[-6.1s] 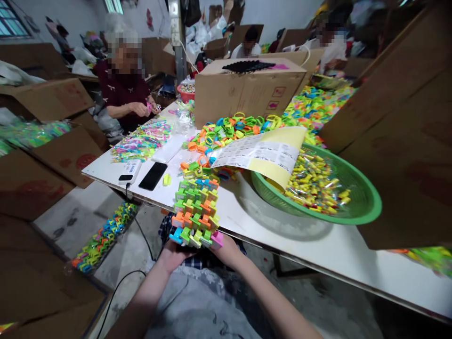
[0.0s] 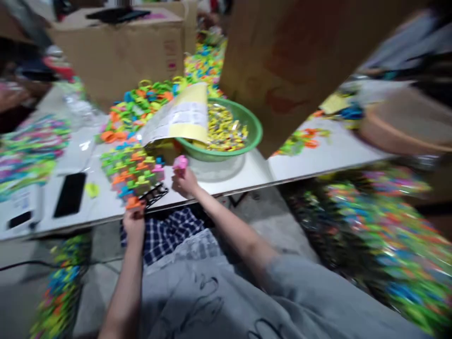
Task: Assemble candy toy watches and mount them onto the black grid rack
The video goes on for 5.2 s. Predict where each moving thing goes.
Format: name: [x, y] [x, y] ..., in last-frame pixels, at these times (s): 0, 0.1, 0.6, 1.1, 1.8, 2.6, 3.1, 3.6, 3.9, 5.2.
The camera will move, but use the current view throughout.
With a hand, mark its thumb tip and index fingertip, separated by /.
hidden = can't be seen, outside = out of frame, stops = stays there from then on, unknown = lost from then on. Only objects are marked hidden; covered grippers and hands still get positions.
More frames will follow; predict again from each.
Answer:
black grid rack of toy watches: [134, 175] [133, 176] [133, 175] [135, 177] [136, 177] [132, 181] [124, 183] [120, 182] stops
orange toy watch: [133, 203] [131, 205] [131, 205] [135, 207] [139, 210] [130, 217] [130, 213] [118, 212] [117, 213] [127, 211]
pink toy watch: [180, 165] [178, 173] [156, 198] [150, 198] [148, 203] [139, 210] [139, 204] [128, 204] [127, 204] [137, 203]
blue toy watch: hidden hidden hidden hidden hidden hidden [156, 164] [159, 173] [168, 155] [148, 194]
left hand: [140, 201]/[139, 200] [139, 205]/[138, 205] [140, 207]/[141, 207] [141, 209]/[142, 208] [142, 210]/[145, 212] [138, 216]/[138, 219] [137, 212]/[139, 214] [130, 211]/[128, 211] [138, 206]/[132, 207] [137, 209]/[135, 211]
right hand: [173, 175]/[170, 174] [169, 183]/[167, 181] [149, 204]/[144, 202] [152, 204]/[144, 200] [148, 207]/[142, 207] [142, 214]/[137, 214] [165, 159]/[159, 162] [164, 167]/[160, 166] [168, 163]/[164, 159] [140, 204]/[136, 201]

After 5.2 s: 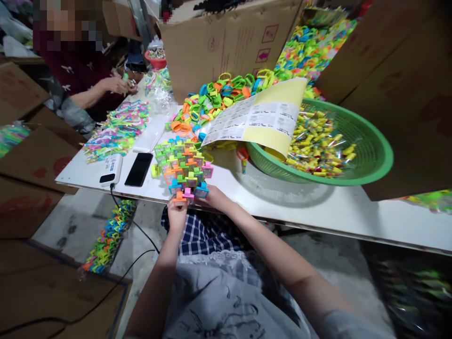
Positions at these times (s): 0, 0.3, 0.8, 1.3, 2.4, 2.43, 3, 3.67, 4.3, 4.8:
orange toy watch: [179, 199] [178, 199] [175, 201] [176, 200] [175, 199] [175, 199] [176, 198] [170, 202] [171, 203] hidden
pink toy watch: [189, 195] [188, 195] [185, 197] [184, 196] [184, 196] [184, 196] [185, 196] [178, 198] [179, 199] hidden
blue toy watch: [202, 190] [200, 190] [196, 193] [193, 191] [194, 193] [194, 193] [195, 192] [188, 196] [189, 196] [194, 196]
orange toy watch: [242, 155] [242, 155] [242, 155] [242, 155] [242, 155] [242, 155] [242, 155] [223, 176] [243, 173] [211, 189]
left hand: [188, 200]/[185, 201] [186, 204]/[183, 203] [184, 200]/[181, 196] [187, 198]/[181, 194] [182, 202]/[181, 201] [182, 202]/[181, 202] [194, 203]/[188, 199] [185, 202]/[182, 201] [178, 214]/[168, 208] [197, 199]/[196, 189]
right hand: [193, 197]/[189, 193] [191, 197]/[185, 194] [193, 197]/[191, 200] [193, 196]/[192, 199] [192, 197]/[192, 196] [193, 198]/[191, 197] [200, 201]/[196, 195] [242, 178]/[243, 172] [238, 187]/[232, 183] [203, 197]/[199, 193]

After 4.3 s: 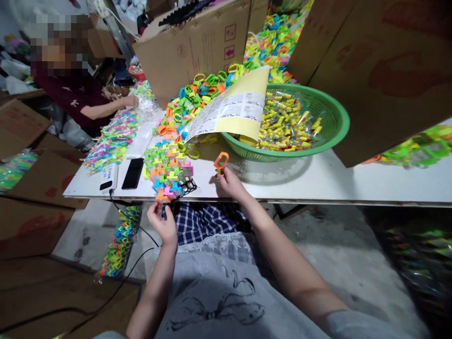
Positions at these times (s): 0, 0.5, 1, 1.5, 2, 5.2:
pink toy watch: [169, 193] hidden hidden hidden [167, 191] [177, 200]
blue toy watch: [177, 189] [179, 188] [177, 186] [179, 187] [174, 188] [186, 196]
orange toy watch: [222, 162] [196, 180] [184, 181] [184, 182] [183, 182] [195, 191]
left hand: [168, 206]/[159, 201] [181, 189]/[179, 181] [180, 189]/[178, 178] [181, 189]/[181, 177] [179, 208]/[174, 202] [179, 200]/[176, 200]
right hand: [219, 175]/[214, 172] [190, 188]/[186, 186] [186, 189]/[181, 187] [186, 189]/[182, 187] [205, 173]/[199, 173] [193, 194]/[186, 187]

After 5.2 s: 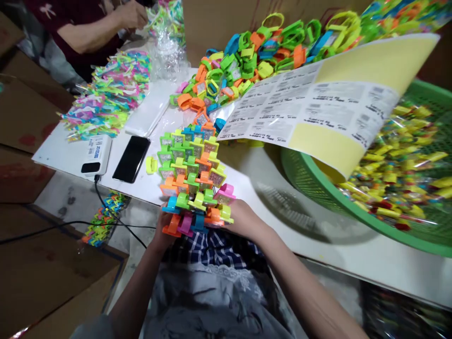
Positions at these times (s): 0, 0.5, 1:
black grid rack of toy watches: [192, 179] [193, 188] [194, 186]
blue toy watch: [199, 222] [197, 232] [197, 225]
orange toy watch: [213, 218] [212, 228] [211, 222]
yellow toy watch: [226, 215] [227, 225] [224, 218]
right hand: [209, 221]/[201, 205] [211, 218]/[204, 216] [210, 217]/[204, 210]

